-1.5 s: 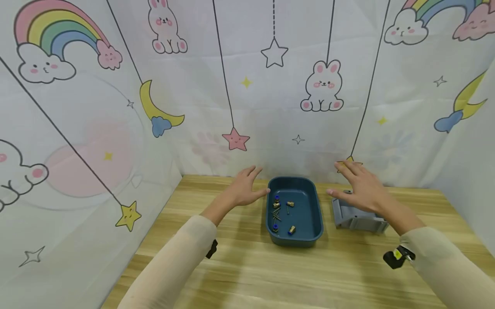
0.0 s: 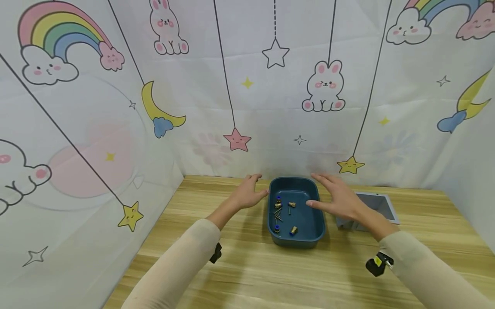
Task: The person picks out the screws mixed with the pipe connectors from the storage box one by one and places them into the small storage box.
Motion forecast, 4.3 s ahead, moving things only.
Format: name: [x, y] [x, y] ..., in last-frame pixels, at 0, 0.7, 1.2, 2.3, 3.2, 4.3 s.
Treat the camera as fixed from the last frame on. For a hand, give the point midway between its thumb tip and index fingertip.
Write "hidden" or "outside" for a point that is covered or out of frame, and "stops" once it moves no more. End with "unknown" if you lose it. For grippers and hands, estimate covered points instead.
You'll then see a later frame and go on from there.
left hand: [261, 182] [262, 184] [263, 186] [266, 194] stops
right hand: [305, 187] [295, 194] [290, 197] [284, 203] [281, 204] [275, 214]

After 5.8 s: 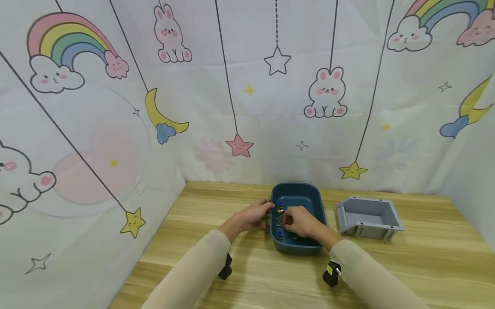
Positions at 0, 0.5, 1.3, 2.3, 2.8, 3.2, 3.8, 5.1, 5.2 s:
thin metal screw: hidden hidden hidden hidden hidden [281, 218] [282, 218] [291, 212] [293, 212]
right hand: [279, 225] [281, 225] [280, 224] [279, 222] [279, 222] [279, 221] [279, 218] [290, 213] [291, 212]

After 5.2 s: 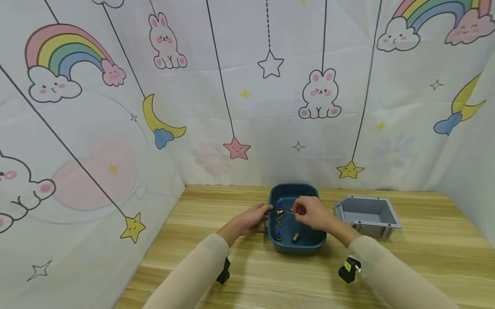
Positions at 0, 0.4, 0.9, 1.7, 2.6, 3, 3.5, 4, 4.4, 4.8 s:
thin metal screw: [291, 213] [293, 213] [298, 210] [305, 209] [313, 205] [318, 204] [328, 203] [335, 202] [341, 200] [347, 200]
right hand: [289, 213] [291, 213] [296, 210] [303, 209] [311, 206] [316, 205] [324, 204] [331, 202] [336, 201] [343, 201]

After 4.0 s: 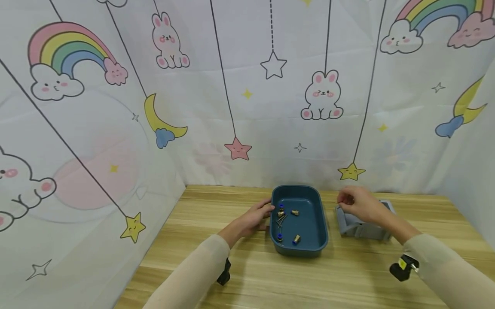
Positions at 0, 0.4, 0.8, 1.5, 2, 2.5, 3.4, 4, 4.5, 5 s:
thin metal screw: [336, 203] [342, 202] [348, 202] [356, 202] [358, 202] hidden hidden hidden hidden hidden
right hand: [332, 203] [337, 203] [344, 203] [352, 203] [354, 204] [358, 205] [345, 204] [327, 203] [313, 204] [300, 205]

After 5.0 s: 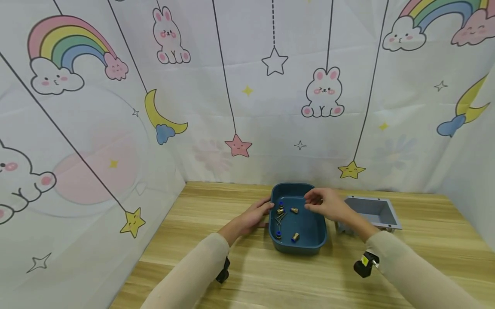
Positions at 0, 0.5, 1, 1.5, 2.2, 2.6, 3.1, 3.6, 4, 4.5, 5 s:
right hand: [300, 202] [292, 206] [287, 206] [282, 206] [278, 209] [276, 211] [274, 217] [275, 220] stops

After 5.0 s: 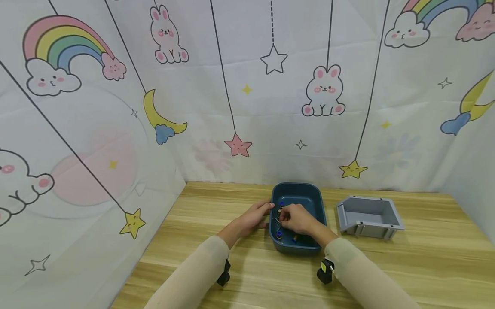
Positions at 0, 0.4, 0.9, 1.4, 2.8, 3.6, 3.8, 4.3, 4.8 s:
thin metal screw: hidden hidden hidden hidden [280, 216] [283, 212] [284, 211] [287, 209] [297, 209]
right hand: [277, 221] [277, 222] [277, 222] [278, 222] [278, 217] [281, 211] [282, 210] [286, 209] [296, 210]

